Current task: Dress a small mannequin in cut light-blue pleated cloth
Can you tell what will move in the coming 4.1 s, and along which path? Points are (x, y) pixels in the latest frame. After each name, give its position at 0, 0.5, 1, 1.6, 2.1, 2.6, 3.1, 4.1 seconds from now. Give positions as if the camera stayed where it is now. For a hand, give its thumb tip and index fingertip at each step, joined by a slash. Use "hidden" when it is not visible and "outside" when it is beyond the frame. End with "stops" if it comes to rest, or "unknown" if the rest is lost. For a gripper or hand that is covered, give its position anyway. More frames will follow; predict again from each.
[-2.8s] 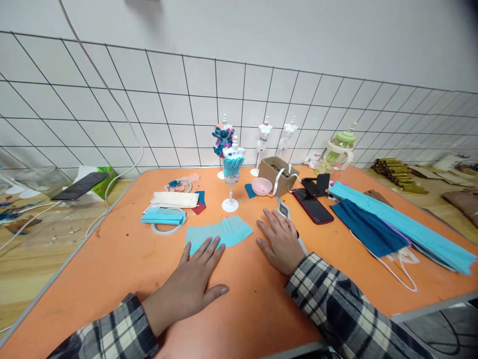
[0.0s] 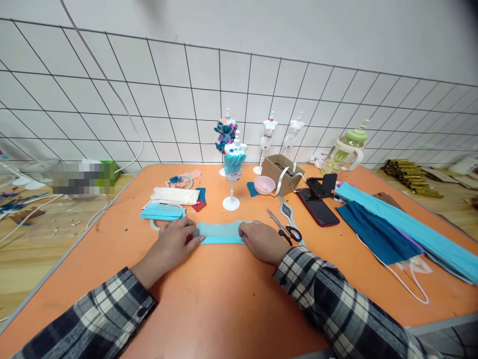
left hand: (203, 236)/(194, 242) (234, 278)/(238, 241) (233, 280)/(234, 242) (234, 279)/(232, 240) unknown
right hand: (245, 237)/(242, 236) (244, 236)/(242, 239) (251, 241)/(254, 239) (254, 236)/(252, 229) (252, 253)/(239, 236) (268, 236)/(258, 224) (255, 241)/(254, 241) (253, 251)/(245, 238)

